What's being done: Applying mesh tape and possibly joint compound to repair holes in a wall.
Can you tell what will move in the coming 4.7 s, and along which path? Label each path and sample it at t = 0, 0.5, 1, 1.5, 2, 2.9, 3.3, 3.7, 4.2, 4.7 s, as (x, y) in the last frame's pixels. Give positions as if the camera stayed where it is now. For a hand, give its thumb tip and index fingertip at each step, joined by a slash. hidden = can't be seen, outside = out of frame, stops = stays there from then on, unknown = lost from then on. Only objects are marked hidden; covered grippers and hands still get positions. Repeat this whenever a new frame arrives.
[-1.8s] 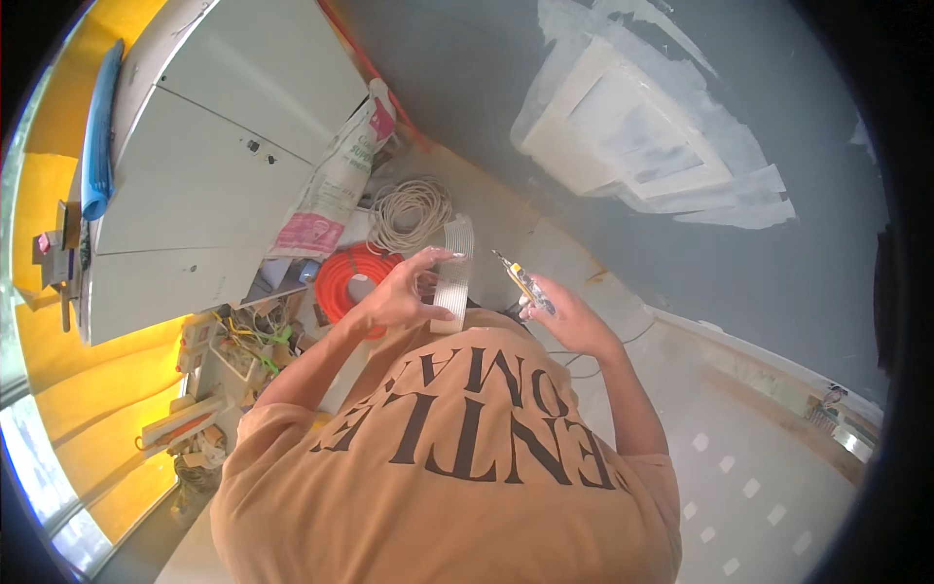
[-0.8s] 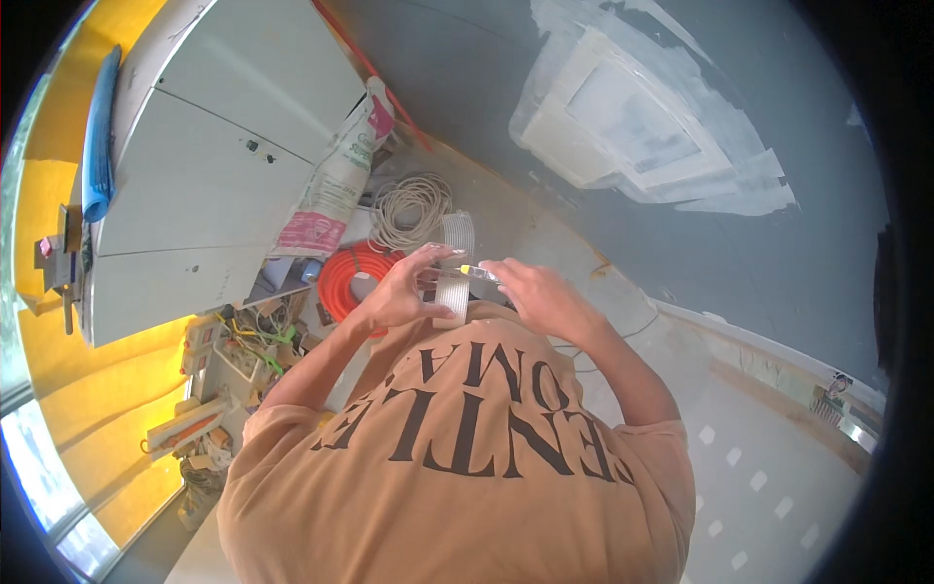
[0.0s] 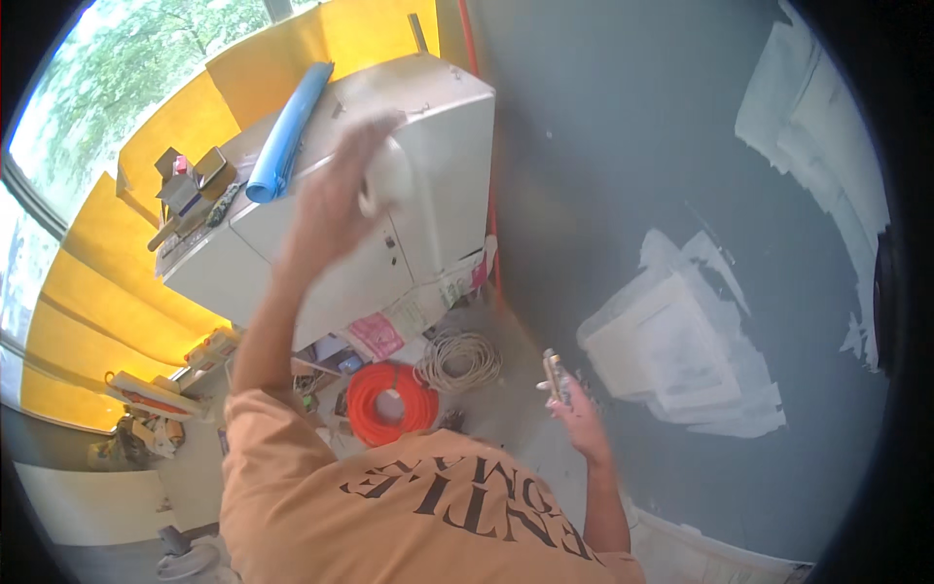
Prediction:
white mesh tape roll: (382, 178) (320, 137) (321, 128) stops
yellow and gray utility knife: (555, 378) (483, 236) (379, 116) stops
strip of white mesh tape: (426, 219) (406, 166) (341, 68) (472, 156) (646, 275) (698, 338) (705, 336) stops
left hand: (396, 206)/(397, 124) (339, 109)/(350, 82) (316, 76)/(299, 35) (424, 142)/(434, 72) (604, 203)/(602, 201) (659, 261)/(657, 255) (664, 259)/(660, 252) stops
right hand: (554, 401)/(557, 368) (492, 249)/(487, 224) (386, 124)/(381, 93) (504, 173)/(493, 138) (689, 349)/(693, 339) (728, 406)/(731, 405) (735, 401)/(742, 405) (737, 397)/(746, 408) stops

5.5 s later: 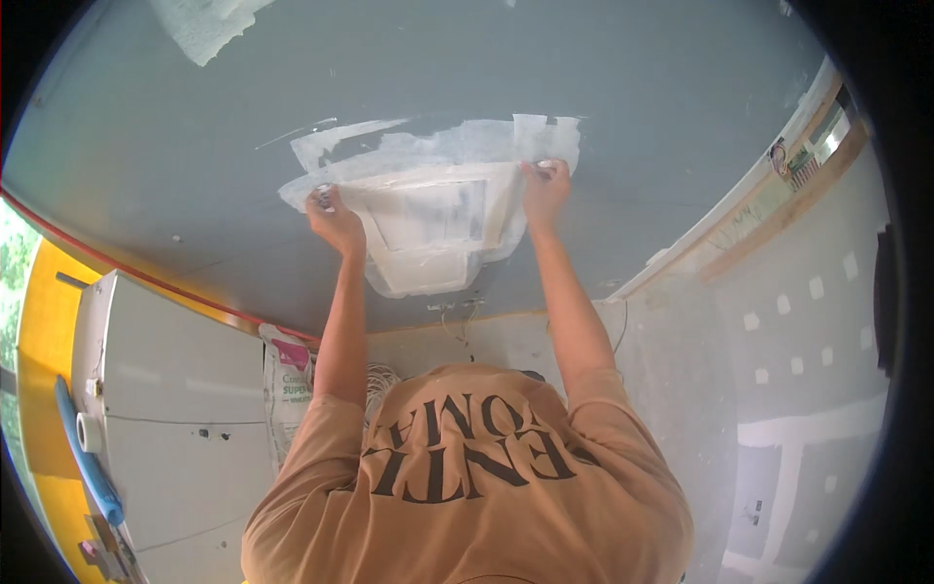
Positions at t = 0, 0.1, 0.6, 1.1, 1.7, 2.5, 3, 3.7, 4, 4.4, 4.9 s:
strip of white mesh tape: (430, 177) (429, 175) (433, 177) (436, 177) (413, 179) (409, 170) (409, 172) (403, 178) (403, 179) (408, 175) (413, 174)
left hand: (332, 182)/(320, 183) (334, 184)/(323, 184) (332, 184)/(323, 187) (334, 188)/(322, 192) (329, 186)/(319, 191) (501, 192)/(467, 169) (437, 187)/(404, 164) (365, 196)/(318, 197) (365, 202)/(321, 200) (363, 205)/(323, 194) (359, 205)/(322, 187)
right hand: (523, 159)/(541, 160) (524, 160)/(540, 163) (526, 164)/(526, 161) (543, 183)/(533, 168) (521, 176)/(479, 169) (515, 172)/(476, 157) (516, 172)/(475, 156) (520, 170)/(479, 157) (519, 171)/(476, 158) (515, 169)/(476, 155) (417, 173)/(380, 176)

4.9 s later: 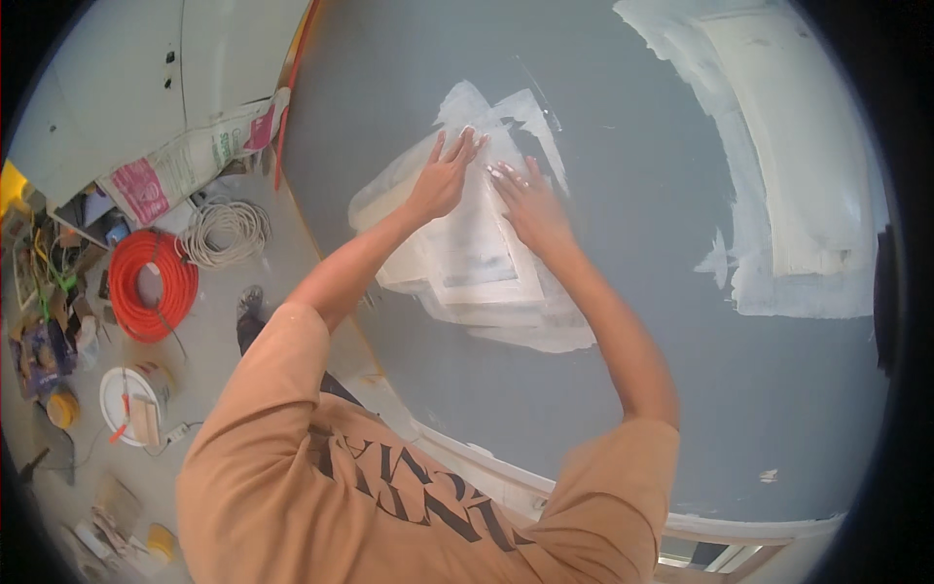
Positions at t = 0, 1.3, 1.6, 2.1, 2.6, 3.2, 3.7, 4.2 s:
right hand: (505, 212)/(494, 177) (539, 274)/(520, 245) (544, 314)/(527, 283) (535, 306)/(520, 271) (532, 277)/(517, 246) (527, 237)/(507, 203) (551, 333)/(535, 301) (551, 330)/(546, 295)

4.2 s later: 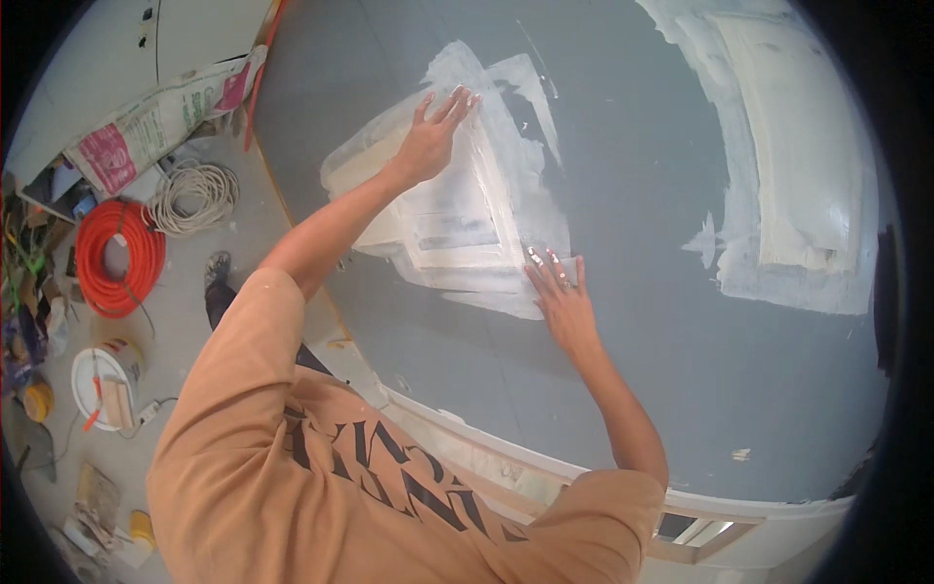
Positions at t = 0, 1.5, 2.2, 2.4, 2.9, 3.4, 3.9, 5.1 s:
white mesh tape roll: hidden hidden hidden hidden (273, 255) (358, 308) (494, 290) (261, 225)
strip of white mesh tape: hidden hidden hidden hidden hidden (361, 229) (470, 199) (251, 128)
left hand: (442, 128)/(473, 92) (135, 311)/(123, 298) unknown
right hand: (534, 303)/(530, 267) (429, 154)/(432, 146) (262, 262)/(275, 244) (254, 265)/(272, 247) (258, 291)/(284, 267) (367, 308)/(384, 293) (504, 279)/(511, 283) (280, 194)/(275, 196)

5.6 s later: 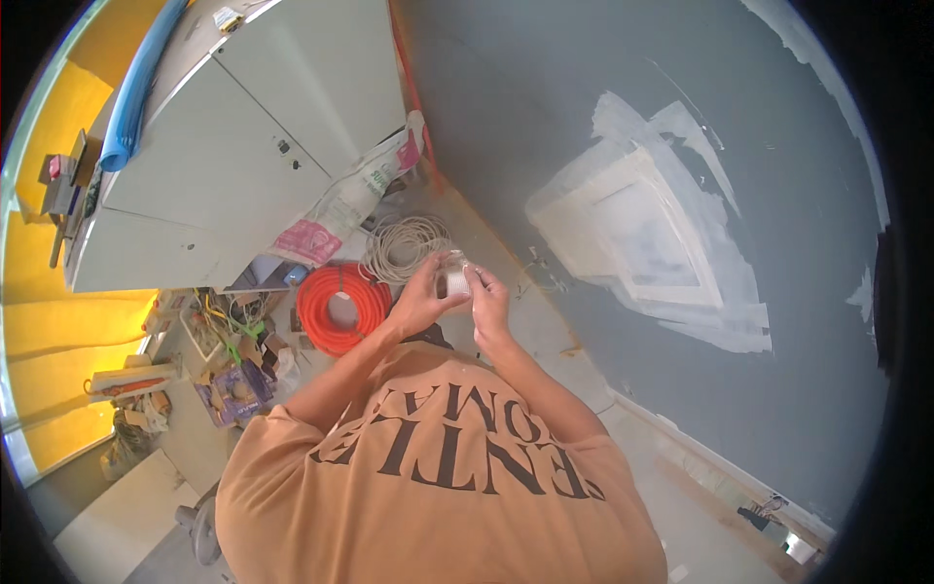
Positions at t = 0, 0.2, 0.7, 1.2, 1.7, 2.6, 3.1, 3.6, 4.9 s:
white mesh tape roll: (454, 285) (452, 298) (404, 309) (343, 278) (345, 275) (344, 263) (343, 267) (337, 264) (184, 32)
yellow and gray utility knife: (228, 19) (228, 19) (228, 19) (228, 19) (222, 14) (384, 225) (358, 227) (436, 216) outside
strip of white mesh tape: (454, 260) (451, 267) (403, 248) (335, 215) (334, 218) (338, 204) (334, 207) (325, 200) hidden
left hand: (465, 293)/(451, 250) (454, 301)/(450, 252) (404, 314)/(415, 261) (336, 281)/(343, 229) (339, 279)/(342, 226) (334, 268)/(345, 215) (334, 272)/(344, 216) (328, 272)/(331, 208) unknown
right hand: (469, 265)/(463, 262) (468, 272)/(460, 270) (454, 236)/(444, 229) outside (246, 18)/(246, 8) (390, 230)/(393, 216) (367, 237)/(367, 217) (444, 220)/(444, 210) (384, 52)/(386, 13)

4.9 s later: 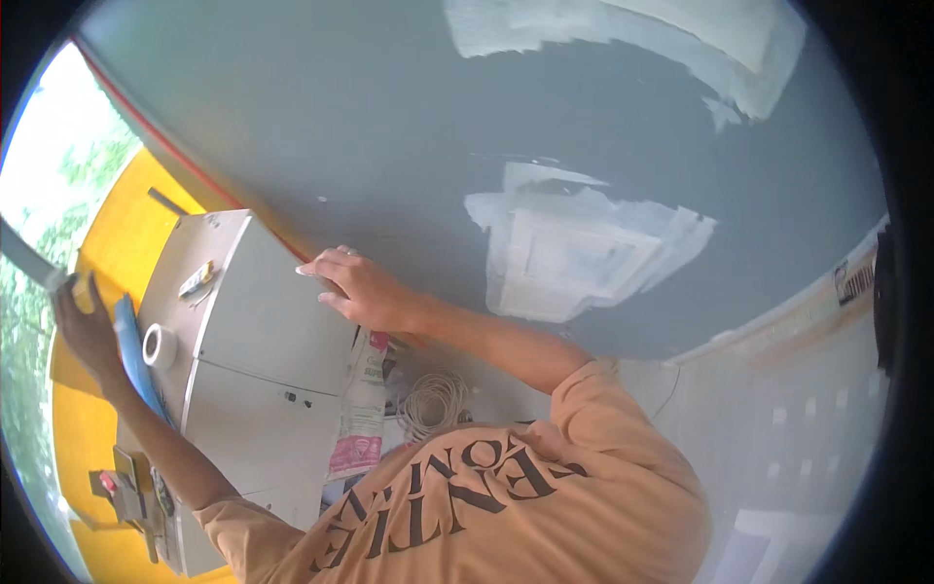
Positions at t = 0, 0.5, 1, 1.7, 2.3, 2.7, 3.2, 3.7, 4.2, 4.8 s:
strip of white mesh tape: (55, 282) (444, 302) (557, 378) (588, 258) (587, 241) stops
left hand: (85, 276)/(71, 275) (358, 389)/(342, 371) (526, 383)/(526, 345) (527, 241)/(520, 235) (520, 221)/(506, 217) (517, 224)/(505, 221) (523, 222)/(511, 220) (521, 222)/(510, 221) (521, 223)/(508, 223) (517, 222)/(496, 224)
right hand: (321, 297)/(301, 268) (457, 366)/(449, 297) (594, 401)/(592, 390) (646, 274)/(652, 267) (646, 251)/(653, 251) stops

